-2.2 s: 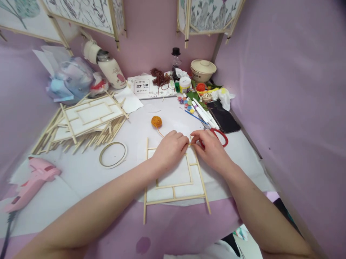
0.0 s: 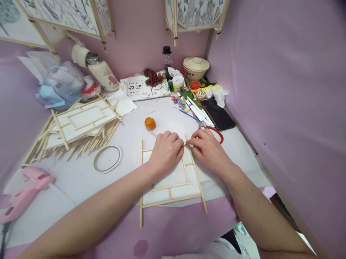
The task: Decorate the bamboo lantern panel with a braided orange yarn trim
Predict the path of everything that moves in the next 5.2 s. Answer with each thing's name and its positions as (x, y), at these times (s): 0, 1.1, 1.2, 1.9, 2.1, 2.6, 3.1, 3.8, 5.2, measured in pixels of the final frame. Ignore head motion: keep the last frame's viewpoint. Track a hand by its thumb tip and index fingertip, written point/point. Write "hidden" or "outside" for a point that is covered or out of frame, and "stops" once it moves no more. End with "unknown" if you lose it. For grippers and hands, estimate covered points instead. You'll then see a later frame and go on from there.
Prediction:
left hand: (183, 145)/(181, 148) (183, 144)/(182, 146) (183, 144)/(183, 145) (184, 143)/(183, 146) (184, 143)/(183, 145) (182, 141)/(182, 142) (180, 142)/(181, 143) (175, 140)/(177, 141) (180, 142)/(178, 142)

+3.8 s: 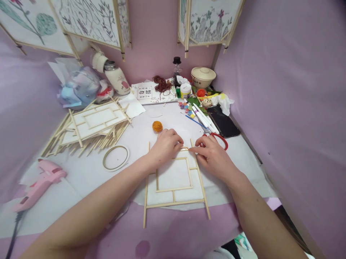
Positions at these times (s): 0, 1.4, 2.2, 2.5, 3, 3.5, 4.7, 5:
ball of orange yarn: (157, 127) (157, 127) (165, 135) (174, 178) (179, 182) stops
left hand: (181, 144)/(183, 145) (185, 145)/(184, 146) (174, 139)/(173, 126) (180, 187)/(179, 173) (183, 149)/(185, 147) (187, 146)/(187, 148) stops
right hand: (197, 151)/(189, 153) (195, 150)/(188, 150) (196, 150)/(189, 144) (195, 150)/(189, 146) (196, 150)/(189, 146) (198, 150)/(190, 149) (198, 150)/(190, 154) (198, 150)/(191, 154)

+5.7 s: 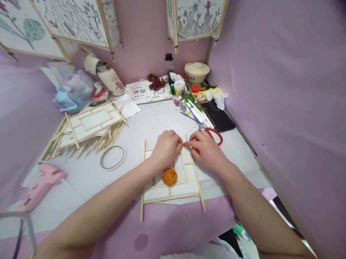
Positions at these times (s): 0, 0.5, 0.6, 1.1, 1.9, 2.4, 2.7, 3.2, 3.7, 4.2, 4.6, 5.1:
left hand: (181, 143)/(182, 145) (180, 145)/(184, 145) (181, 145)/(184, 146) (180, 148)/(185, 148) (174, 151)/(173, 153) (175, 151)/(174, 153) (177, 151)/(177, 153) (181, 154)/(183, 157) stops

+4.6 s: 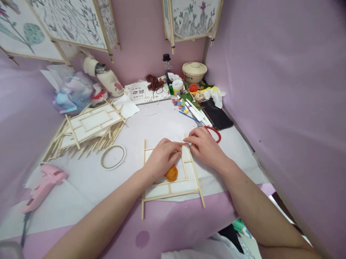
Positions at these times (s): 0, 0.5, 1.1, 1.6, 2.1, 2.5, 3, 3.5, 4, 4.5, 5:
left hand: (180, 153)/(181, 155) (180, 152)/(182, 155) (180, 153)/(182, 155) (180, 154)/(183, 156) (180, 154)/(183, 156) (180, 154)/(183, 156) (180, 154)/(181, 156) (179, 152)/(180, 154) (178, 151)/(179, 154) (176, 148)/(176, 150) (175, 149)/(178, 148)

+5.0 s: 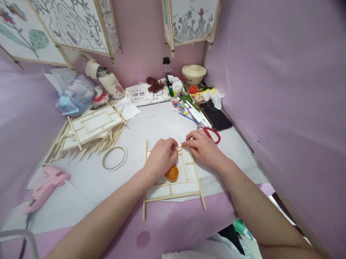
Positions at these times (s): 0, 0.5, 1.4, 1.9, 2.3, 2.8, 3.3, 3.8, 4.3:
ball of orange yarn: (172, 173) (167, 168) (148, 168) (159, 170) (161, 168) (160, 166) (157, 167) (156, 166) (160, 165)
left hand: (175, 150)/(178, 148) (172, 172)/(172, 161) (160, 171)/(152, 162) (166, 173)/(165, 162) (164, 174)/(164, 175) (161, 175)/(159, 174) (159, 166)/(159, 158) (157, 169)/(159, 157) (162, 173)/(160, 163)
right hand: (190, 144)/(181, 148) (184, 150)/(175, 147) (160, 168)/(154, 164) (170, 163)/(165, 163) (171, 160)/(170, 159) (172, 160)/(170, 160) (169, 160)/(169, 159) (171, 158)/(171, 154) (170, 160)/(165, 160)

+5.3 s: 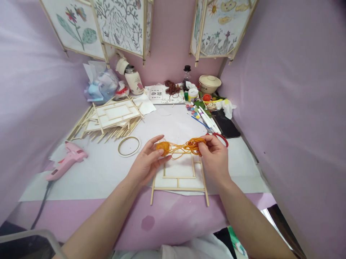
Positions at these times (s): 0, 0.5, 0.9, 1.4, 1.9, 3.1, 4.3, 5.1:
ball of orange yarn: (163, 148) (145, 153) (103, 136) (129, 127) (150, 120) (145, 125) (124, 147) (124, 147)
left hand: (165, 149)/(163, 139) (143, 147)/(150, 142) (103, 125)/(107, 129) (156, 132)/(152, 121) (192, 148)/(188, 150) (144, 131)/(146, 134) (89, 162)/(85, 172) (73, 170)/(70, 174)
right hand: (199, 142)/(198, 141) (217, 137)/(220, 136) (210, 147)/(211, 145) (180, 171)/(172, 172) (200, 142)/(195, 140) (197, 141)/(193, 142) (195, 144)/(193, 145) (196, 144)/(194, 145)

